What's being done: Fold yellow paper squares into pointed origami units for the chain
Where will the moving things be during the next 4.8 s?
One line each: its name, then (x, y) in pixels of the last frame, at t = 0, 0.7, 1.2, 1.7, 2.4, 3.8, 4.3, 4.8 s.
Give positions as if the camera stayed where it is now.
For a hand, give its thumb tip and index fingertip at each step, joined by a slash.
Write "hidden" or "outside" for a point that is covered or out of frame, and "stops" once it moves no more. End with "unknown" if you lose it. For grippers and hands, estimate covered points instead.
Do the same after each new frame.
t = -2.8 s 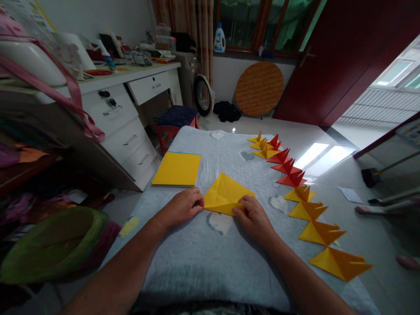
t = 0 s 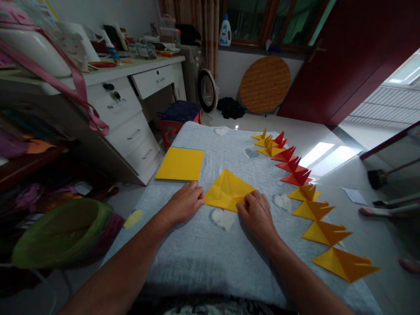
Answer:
left hand: (202, 200)/(201, 203) (201, 203)/(201, 204) (203, 200)/(201, 203) (202, 200)/(200, 204) (201, 200)/(200, 203) (201, 200)/(200, 203) (200, 199)/(200, 203) (214, 224)/(222, 209)
right hand: (241, 203)/(243, 209) (241, 203)/(243, 209) (242, 203)/(243, 209) (242, 203)/(243, 208) (243, 203)/(234, 197) (220, 231)/(223, 207) (220, 230)/(222, 207) (217, 228)/(220, 206)

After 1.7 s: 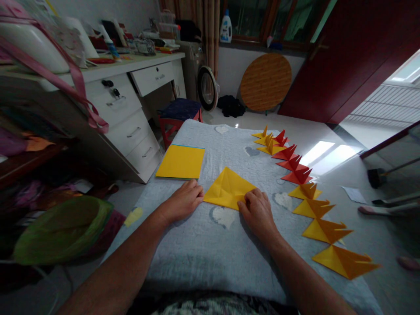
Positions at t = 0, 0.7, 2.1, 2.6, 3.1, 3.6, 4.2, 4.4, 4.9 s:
left hand: (202, 198)/(200, 202) (201, 198)/(200, 201) (201, 198)/(201, 201) (200, 197)/(200, 201) (214, 222)/(223, 207) (219, 230)/(221, 208) (215, 231)/(213, 205) (208, 227)/(205, 203) (216, 222)/(225, 206)
right hand: (242, 201)/(244, 206) (243, 201)/(235, 195) (220, 229)/(223, 205) (220, 228)/(223, 205) (217, 226)/(221, 204) stops

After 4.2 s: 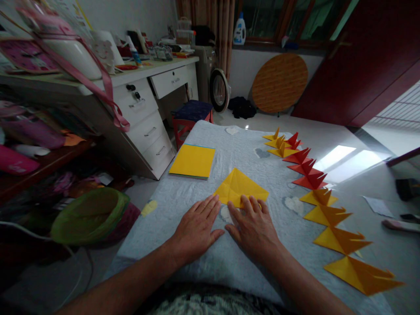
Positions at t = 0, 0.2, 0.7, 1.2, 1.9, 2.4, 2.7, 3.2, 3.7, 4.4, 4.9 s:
creased yellow paper square: (238, 189) (238, 189) (238, 189) (238, 189) (239, 191) (244, 189) (242, 184) (246, 194) (244, 193) stops
left hand: (223, 229)/(221, 204) (216, 224)/(214, 201) (224, 220)/(234, 205) (228, 223)/(230, 206) (225, 223)/(230, 209) (236, 206)/(245, 208) (231, 200)/(235, 203) (219, 203)/(230, 202) (222, 202)/(224, 205) (219, 202)/(220, 206) (219, 201)/(218, 203)
right hand: (228, 223)/(229, 203) (227, 223)/(228, 203) (227, 223)/(230, 203) (242, 232)/(243, 210) (254, 211)/(257, 206) (254, 212)/(249, 211) (266, 205)/(261, 190) (266, 209)/(259, 210) (250, 218)/(241, 214) (252, 206)/(252, 214) (252, 202)/(257, 209)

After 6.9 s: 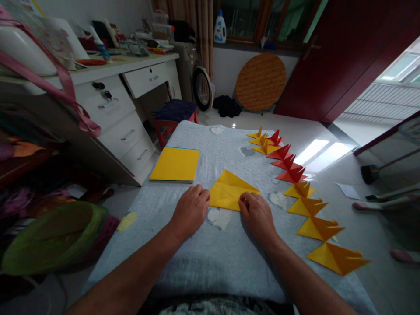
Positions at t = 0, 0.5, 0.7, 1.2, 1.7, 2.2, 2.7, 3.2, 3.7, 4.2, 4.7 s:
left hand: (207, 200)/(208, 202) (235, 233)/(238, 215) (236, 237)/(237, 215) (237, 238)/(234, 212) (236, 237)/(234, 211) (237, 237)/(233, 211) (236, 237)/(234, 211) (219, 215)/(223, 207) (206, 203)/(206, 203) stops
right hand: (242, 201)/(240, 204) (243, 200)/(240, 205) (242, 201)/(240, 204) (243, 200)/(240, 203) (247, 201)/(246, 195) (248, 201)/(246, 195) (248, 201)/(245, 195) (229, 213)/(221, 209) (219, 226)/(215, 211) (215, 232)/(212, 211) (212, 231)/(211, 210)

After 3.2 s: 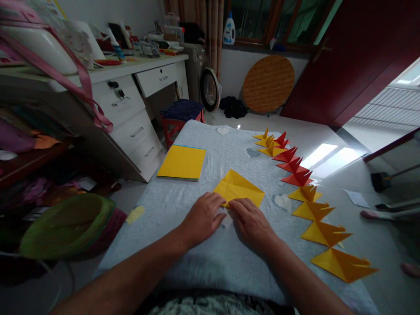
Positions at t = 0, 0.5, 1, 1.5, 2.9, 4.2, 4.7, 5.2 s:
left hand: (223, 214)/(227, 206) (211, 202)/(211, 201) (210, 199)/(210, 201) (209, 199)/(209, 202) (209, 200)/(206, 199) (215, 222)/(214, 206) (224, 228)/(226, 209) (223, 228)/(225, 209)
right hand: (234, 212)/(225, 208) (223, 224)/(219, 209) (219, 230)/(216, 209) (216, 228)/(216, 209) (213, 230)/(212, 205) (227, 236)/(227, 207) (234, 237)/(233, 207) (253, 230)/(253, 211)

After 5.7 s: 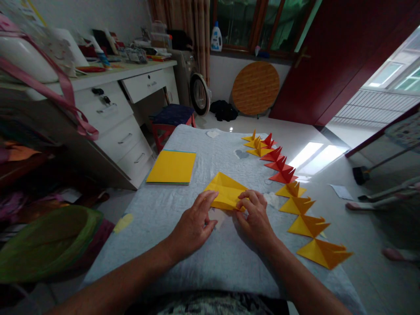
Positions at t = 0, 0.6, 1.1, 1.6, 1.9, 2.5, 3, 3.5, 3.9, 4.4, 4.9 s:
left hand: (211, 218)/(218, 194) (203, 206)/(205, 205) (211, 212)/(214, 213) (205, 204)/(209, 207) (203, 204)/(205, 206) (205, 208)/(206, 209) (204, 204)/(203, 207) (203, 205)/(203, 207) (201, 205)/(200, 207) (198, 209)/(200, 208) (198, 205)/(199, 207)
right hand: (239, 210)/(235, 210) (248, 209)/(240, 206) (232, 220)/(227, 221) (230, 216)/(226, 218) (234, 215)/(228, 216) (230, 213)/(232, 221) (236, 207)/(237, 207) (236, 206)/(237, 196) stops

